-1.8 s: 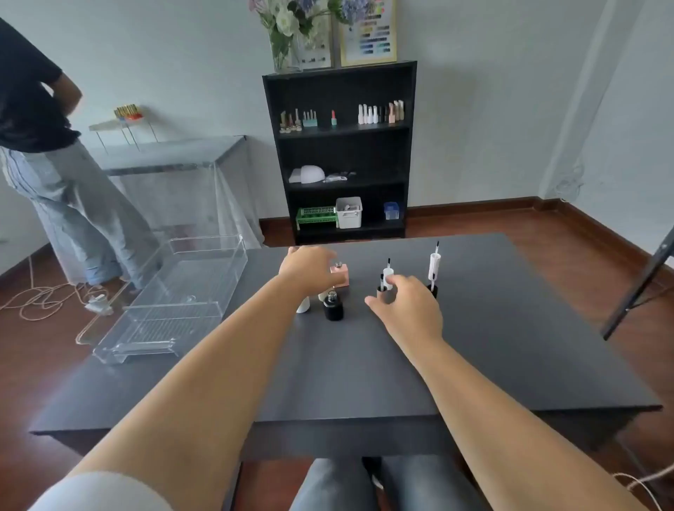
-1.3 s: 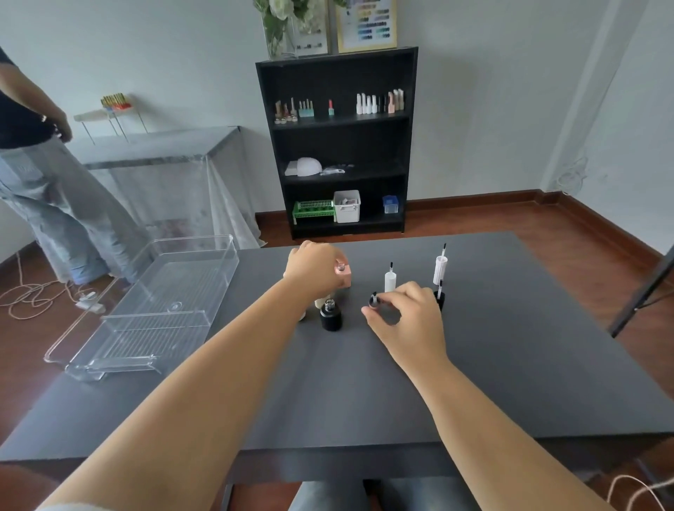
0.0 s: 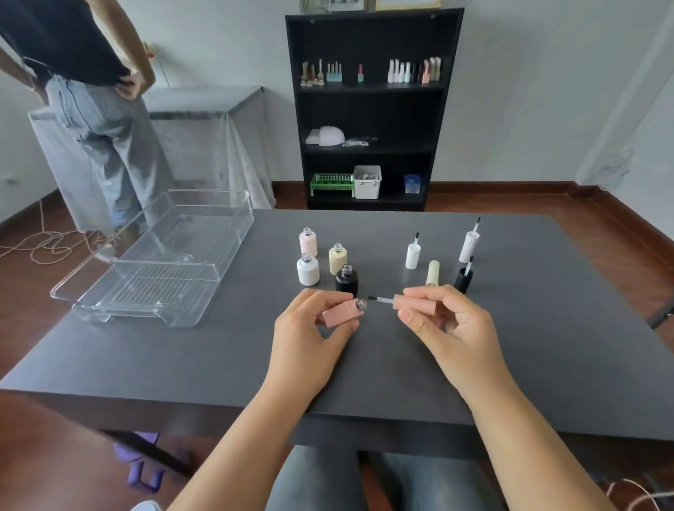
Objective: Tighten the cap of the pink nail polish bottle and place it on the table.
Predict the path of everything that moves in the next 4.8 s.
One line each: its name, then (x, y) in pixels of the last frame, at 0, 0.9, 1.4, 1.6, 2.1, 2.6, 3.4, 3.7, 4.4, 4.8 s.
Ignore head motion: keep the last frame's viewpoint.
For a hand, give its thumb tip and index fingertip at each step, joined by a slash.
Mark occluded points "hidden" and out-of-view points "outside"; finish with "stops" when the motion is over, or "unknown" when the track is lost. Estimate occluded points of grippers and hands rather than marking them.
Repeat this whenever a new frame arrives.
pink square nail polish bottle: (342, 313) (344, 316) (345, 316) (345, 316) (357, 322) (359, 322) stops
pink brush cap: (414, 305) (405, 311) (411, 310) (412, 310) (397, 319) (394, 319) (388, 323) (395, 317) (393, 319) (391, 324)
left hand: (357, 321)/(355, 298) (353, 323)/(357, 305) (354, 324)/(358, 307) (354, 324)/(358, 306) (356, 328)/(364, 310) (363, 331)/(368, 309) stops
right hand: (401, 310)/(405, 295) (403, 311)/(392, 302) (409, 311)/(397, 303) (411, 311)/(399, 302) (392, 326)/(382, 315) (396, 328)/(380, 323) (390, 314)/(395, 329) (397, 329)/(394, 300) (403, 328)/(390, 308) (398, 312)/(401, 305)

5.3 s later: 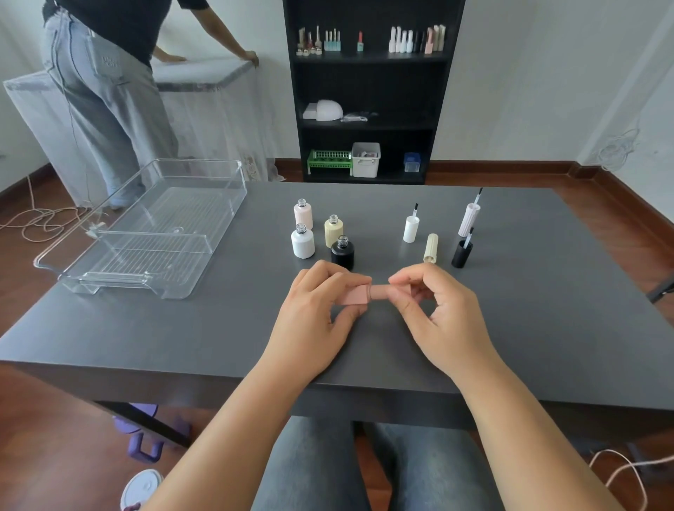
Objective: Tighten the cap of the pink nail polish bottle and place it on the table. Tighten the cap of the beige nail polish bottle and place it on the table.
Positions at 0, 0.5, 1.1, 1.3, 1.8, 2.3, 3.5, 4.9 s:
pink square nail polish bottle: (356, 295) (356, 294) (358, 298) (352, 296) (277, 275) (253, 252) stops
pink brush cap: (389, 292) (389, 291) (385, 294) (386, 280) (278, 251) (247, 226) stops
beige nail polish bottle: (334, 231) (334, 231) (334, 231) (334, 231) (334, 231) (334, 231) (334, 231) (369, 293)
beige brush cap: (431, 248) (431, 248) (431, 248) (431, 248) (431, 248) (431, 248) (423, 274) (459, 267)
left hand: (360, 302)/(367, 281) (360, 302)/(367, 280) (365, 303)/(368, 282) (366, 303)/(365, 280) (281, 281)/(277, 265) (238, 255)/(245, 235) (338, 226)/(336, 211) (385, 301)/(385, 275)
right hand: (393, 289)/(392, 285) (390, 294)/(383, 284) (389, 288)/(386, 290) (387, 282)/(384, 265) (395, 288)/(384, 284) (425, 276)/(412, 270) (424, 287)/(429, 275) (438, 278)/(455, 246)

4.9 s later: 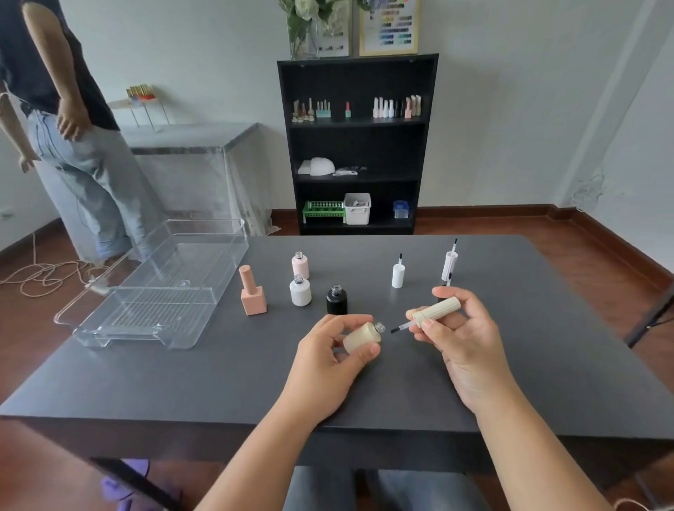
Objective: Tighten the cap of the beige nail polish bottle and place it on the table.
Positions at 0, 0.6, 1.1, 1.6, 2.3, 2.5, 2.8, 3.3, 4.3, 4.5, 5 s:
beige nail polish bottle: (361, 337) (365, 343) (364, 343) (366, 347) (360, 343) (363, 346) (360, 344) (361, 345) (362, 346) (363, 352) (264, 322)
beige brush cap: (436, 311) (435, 312) (403, 326) (399, 340) (401, 334) (398, 341) (401, 333) (401, 336) (398, 337) (399, 337) (277, 289)
left hand: (376, 344)/(374, 320) (379, 352)/(380, 324) (378, 353)/(377, 325) (382, 357)/(383, 329) (375, 355)/(376, 326) (378, 357)/(381, 328) (377, 356)/(378, 326) (378, 356)/(377, 328) (379, 357)/(378, 329) (378, 358)/(377, 333) (277, 318)/(264, 289)
right hand: (420, 321)/(433, 292) (418, 322)/(430, 289) (407, 325)/(399, 299) (406, 319)/(425, 351) (403, 337)/(405, 320) (405, 326)/(410, 319) (400, 336)/(398, 321) (398, 335)/(397, 316) (404, 331)/(399, 330) (400, 330)/(398, 333) (417, 317)/(406, 308)

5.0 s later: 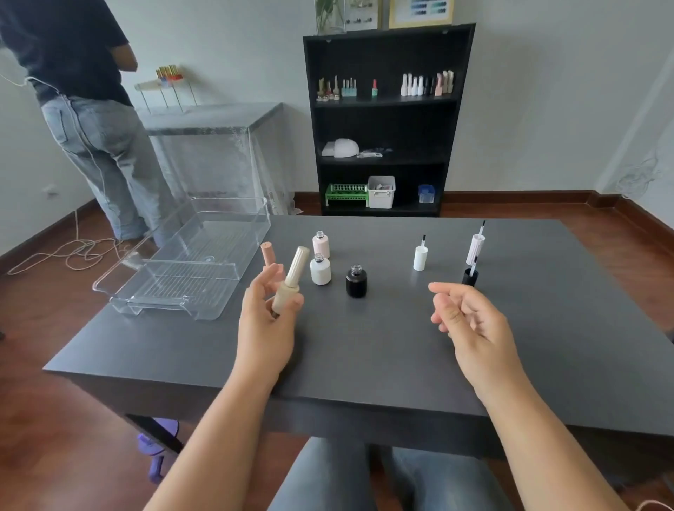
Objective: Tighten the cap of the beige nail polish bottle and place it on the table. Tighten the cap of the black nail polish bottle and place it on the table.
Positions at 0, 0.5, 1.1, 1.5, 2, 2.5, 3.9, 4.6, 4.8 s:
beige nail polish bottle: (284, 298) (275, 279) stops
beige brush cap: (297, 266) (270, 255) (267, 250) stops
black nail polish bottle: (356, 282) (356, 282) (356, 282) (356, 283) (361, 285) (370, 291) (389, 303) stops
black brush cap: (470, 278) (470, 278) (470, 278) (466, 277) (436, 288) (428, 296) (421, 304) (420, 306) (417, 307)
left hand: (297, 294)/(285, 266) (281, 283)/(272, 267) (295, 297)/(256, 259) (371, 290)/(344, 260) (371, 297)/(372, 273) (375, 302)/(379, 274) (394, 316)/(398, 288) stops
right hand: (439, 299)/(428, 290) (465, 296)/(454, 289) (463, 289)/(481, 273) (454, 285)/(463, 281) (429, 299)/(430, 281) (423, 308)/(422, 287) (424, 315)/(424, 299) (419, 320)/(425, 299) (422, 299)/(423, 298)

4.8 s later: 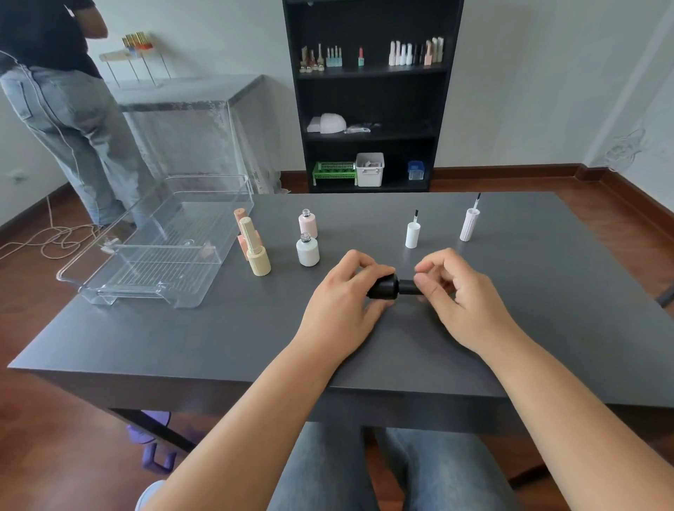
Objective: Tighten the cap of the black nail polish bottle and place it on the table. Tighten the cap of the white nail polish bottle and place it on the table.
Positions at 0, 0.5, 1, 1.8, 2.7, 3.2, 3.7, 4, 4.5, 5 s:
black nail polish bottle: (383, 287) (382, 286) (383, 287) (282, 274) (251, 270) stops
black brush cap: (411, 287) (413, 285) (416, 285) (287, 252) (243, 247) stops
white nail polish bottle: (307, 252) (307, 252) (307, 252) (307, 252) (307, 252) (322, 250) (340, 240) (341, 243) stops
white brush cap: (413, 235) (413, 235) (413, 235) (413, 235) (409, 230) (399, 224) (409, 217) (410, 219) (405, 218) (399, 225)
left hand: (389, 299)/(392, 269) (386, 297)/(390, 269) (387, 298)/(389, 269) (297, 277)/(282, 261) (316, 276)/(295, 236) (329, 254)/(321, 243) (352, 252)/(347, 231) (351, 255)/(347, 231) (350, 255)/(345, 227) (353, 258)/(351, 231)
right hand: (416, 278)/(417, 276) (409, 289)/(407, 283) (407, 292)/(401, 284) (426, 262)/(433, 235) (399, 236)/(408, 235) (392, 229)/(390, 221) (411, 213)/(398, 209) (401, 224)/(402, 213) (402, 220)/(396, 213) (394, 227)/(387, 220)

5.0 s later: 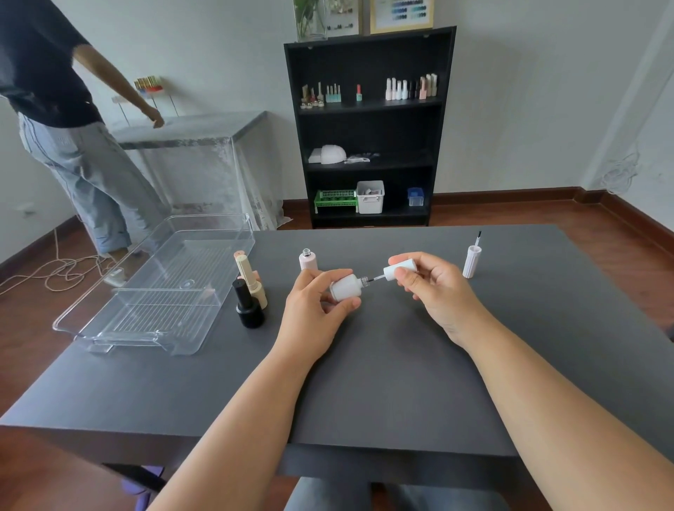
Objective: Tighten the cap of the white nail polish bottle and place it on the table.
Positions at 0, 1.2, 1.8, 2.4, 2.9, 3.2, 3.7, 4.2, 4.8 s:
white nail polish bottle: (345, 288) (358, 298) (358, 299) (357, 300) (357, 301) (354, 298) (353, 300) (329, 291) (305, 305)
white brush cap: (400, 270) (388, 296) (389, 296) (385, 296) (386, 297) (384, 292) (378, 294) (347, 269) (307, 280)
left hand: (355, 299)/(351, 272) (366, 312)/(366, 280) (367, 314)/(366, 282) (367, 315)/(365, 283) (368, 317)/(366, 285) (366, 313)/(362, 282) (365, 314)/(362, 286) (343, 296)/(325, 283) (319, 301)/(305, 286)
right hand: (395, 269)/(388, 262) (389, 272)/(373, 273) (392, 266)/(384, 279) (381, 278)/(385, 286) (389, 274)/(386, 284) (383, 297)/(375, 289) (380, 281)/(378, 290) (503, 254)/(519, 236) (460, 264)/(468, 262)

